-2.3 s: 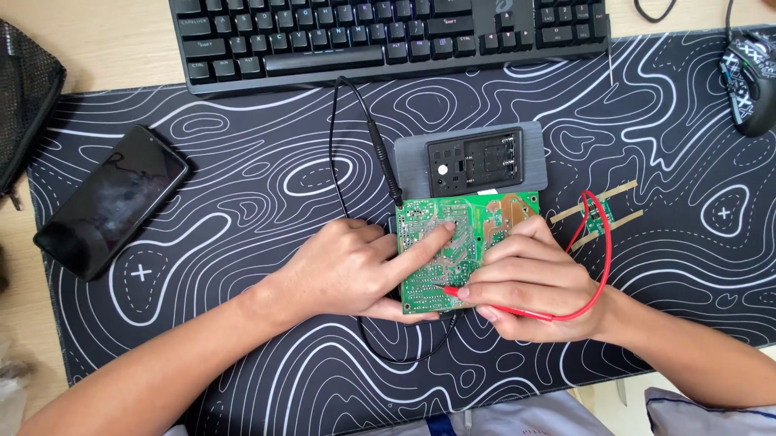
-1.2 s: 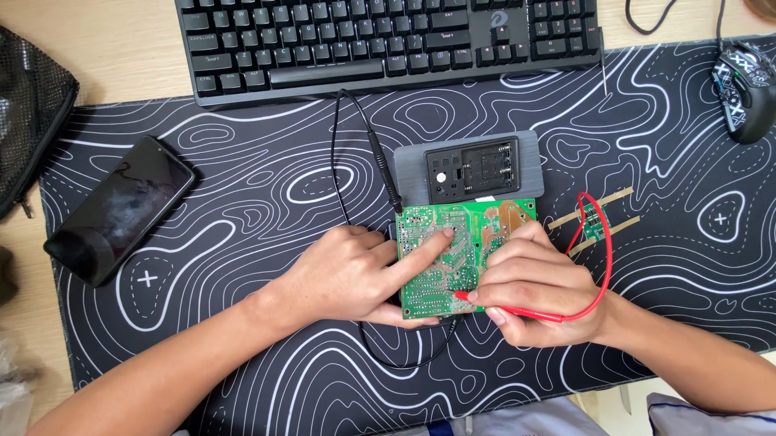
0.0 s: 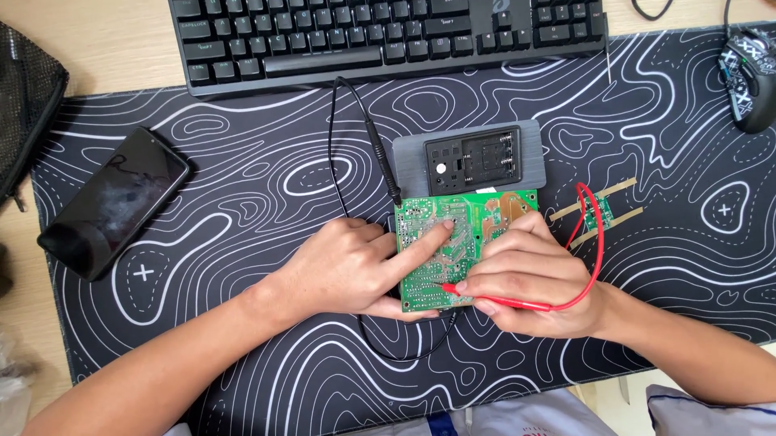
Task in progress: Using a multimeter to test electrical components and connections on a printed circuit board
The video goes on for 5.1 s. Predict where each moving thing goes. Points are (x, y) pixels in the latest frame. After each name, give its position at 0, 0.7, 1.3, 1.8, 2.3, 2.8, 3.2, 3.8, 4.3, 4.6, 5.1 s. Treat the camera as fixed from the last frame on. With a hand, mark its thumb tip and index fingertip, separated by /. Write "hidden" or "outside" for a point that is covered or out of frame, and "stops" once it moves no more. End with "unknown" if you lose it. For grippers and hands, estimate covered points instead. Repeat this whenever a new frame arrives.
red multimeter test probe: (495, 299) (502, 298) (505, 295) (501, 298) (510, 292) (521, 278) (520, 265) (519, 286) (522, 298) (515, 304) (497, 315)
right hand: (475, 302)/(461, 290) (481, 297)/(469, 290) (483, 297)/(469, 287) (480, 299)/(465, 289) (488, 289)/(475, 280) (502, 274)/(488, 269) (501, 259)/(490, 255) (498, 286)/(486, 277) (502, 297)/(485, 293) (493, 304)/(478, 298) (478, 320)/(460, 308)

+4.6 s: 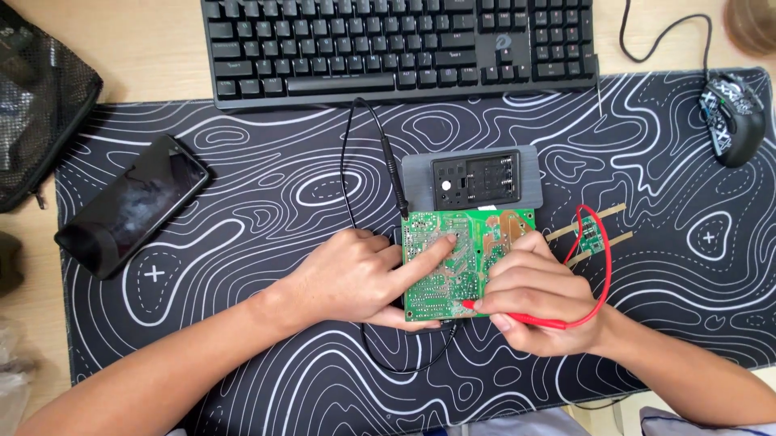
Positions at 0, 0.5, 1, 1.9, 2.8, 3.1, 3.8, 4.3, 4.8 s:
red multimeter test probe: (513, 315) (495, 326) (486, 321) (503, 312) (531, 295) (547, 280) (573, 247) (570, 240) (576, 242)
right hand: (492, 314)/(478, 309) (477, 330)/(460, 318) (467, 326)/(454, 311) (483, 313)/(469, 304) (508, 291)/(498, 289) (523, 274)/(513, 276) (548, 239)/(537, 242) (547, 231)/(537, 234) (556, 231)/(541, 236)

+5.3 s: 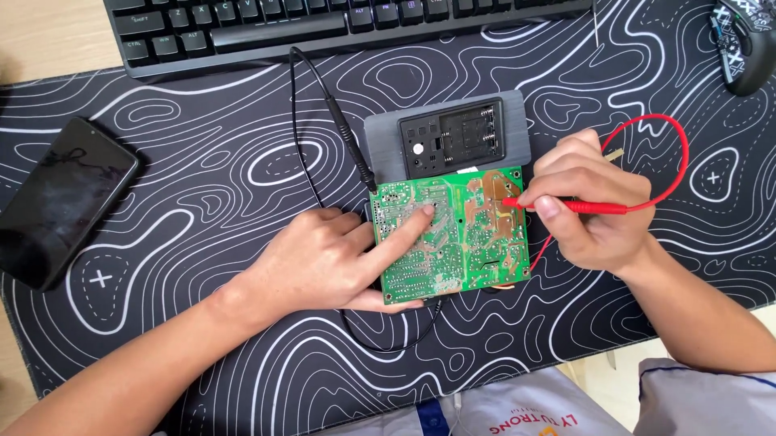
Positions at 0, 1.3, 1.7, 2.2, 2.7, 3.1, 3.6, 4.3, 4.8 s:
red multimeter test probe: (565, 206) (543, 250) (525, 281) (517, 284) (492, 310) (479, 304) (478, 309) (492, 298) (473, 308)
right hand: (538, 195)/(526, 203) (518, 244)/(505, 249) (500, 280)/(488, 280) (493, 284)/(482, 279) (475, 312)/(457, 297) (465, 308)/(442, 291) (464, 311)/(442, 293) (477, 298)/(459, 285) (460, 307)/(440, 293)

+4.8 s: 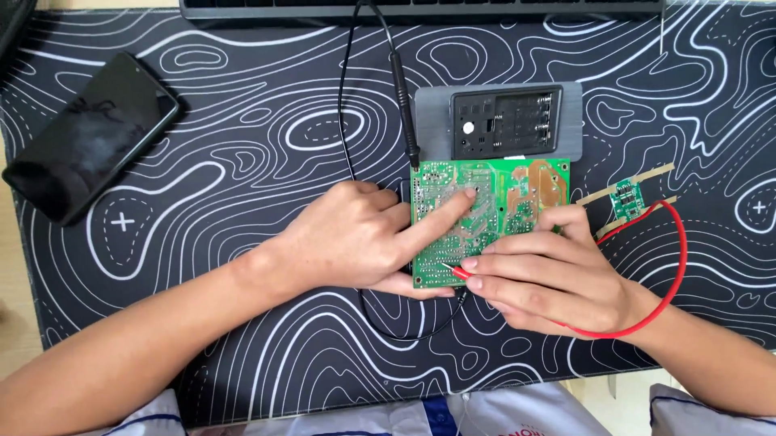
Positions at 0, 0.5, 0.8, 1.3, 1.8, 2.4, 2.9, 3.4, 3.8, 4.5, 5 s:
red multimeter test probe: (507, 299) (519, 299) (520, 298) (523, 296) (523, 294) (522, 296) (520, 295) (529, 292) (530, 293) (549, 287) (558, 284)
left hand: (454, 298)/(465, 193) (454, 298)/(468, 191) (451, 299)/(466, 190) (436, 297)/(465, 193) (439, 296)/(467, 193) (450, 302)/(465, 189) (454, 295)/(466, 190) stops
right hand: (492, 298)/(473, 280) (502, 292)/(482, 281) (504, 287)/(485, 281) (507, 286)/(489, 281) (507, 283)/(489, 279) (507, 292)/(485, 280) (501, 288)/(483, 279) (504, 288)/(491, 281) (505, 294)/(488, 284) (520, 283)/(507, 276) (530, 280)/(516, 275)

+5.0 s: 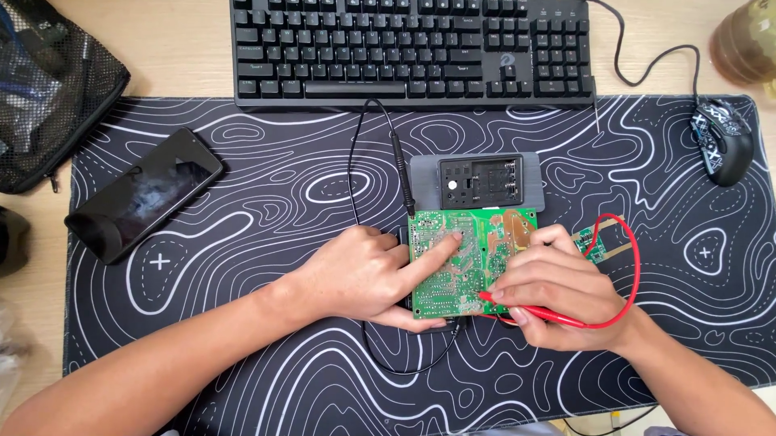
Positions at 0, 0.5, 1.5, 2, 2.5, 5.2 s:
red multimeter test probe: (530, 309) (543, 303) (566, 283) (579, 267) (591, 232) (432, 265)
left hand: (444, 325)/(453, 235) (445, 324)/(453, 235) (445, 323)/(455, 235) (445, 324)/(455, 235) (446, 323)/(456, 235) (450, 267)/(443, 257)
right hand: (507, 307)/(496, 303) (519, 302)/(507, 296) (539, 284)/(528, 278) (551, 266)/(541, 261) (570, 217)/(567, 227) unknown

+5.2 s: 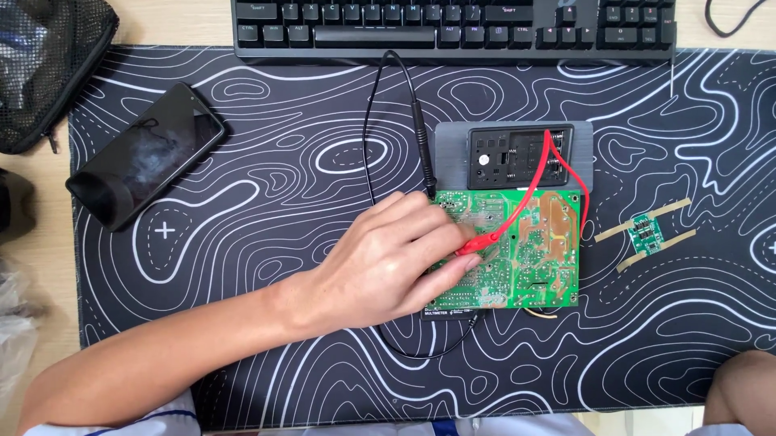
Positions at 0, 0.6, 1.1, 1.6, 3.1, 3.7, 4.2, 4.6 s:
red multimeter test probe: (455, 253) (456, 253) (456, 253) (462, 251) (560, 269) (565, 272) (553, 275) (542, 280)
left hand: (477, 258)/(469, 244) (477, 257)/(466, 245) (477, 258)/(463, 247) (480, 261)/(469, 242) (437, 305)/(471, 210) (435, 307)/(469, 210) (432, 314)/(470, 209) (433, 316)/(470, 208)

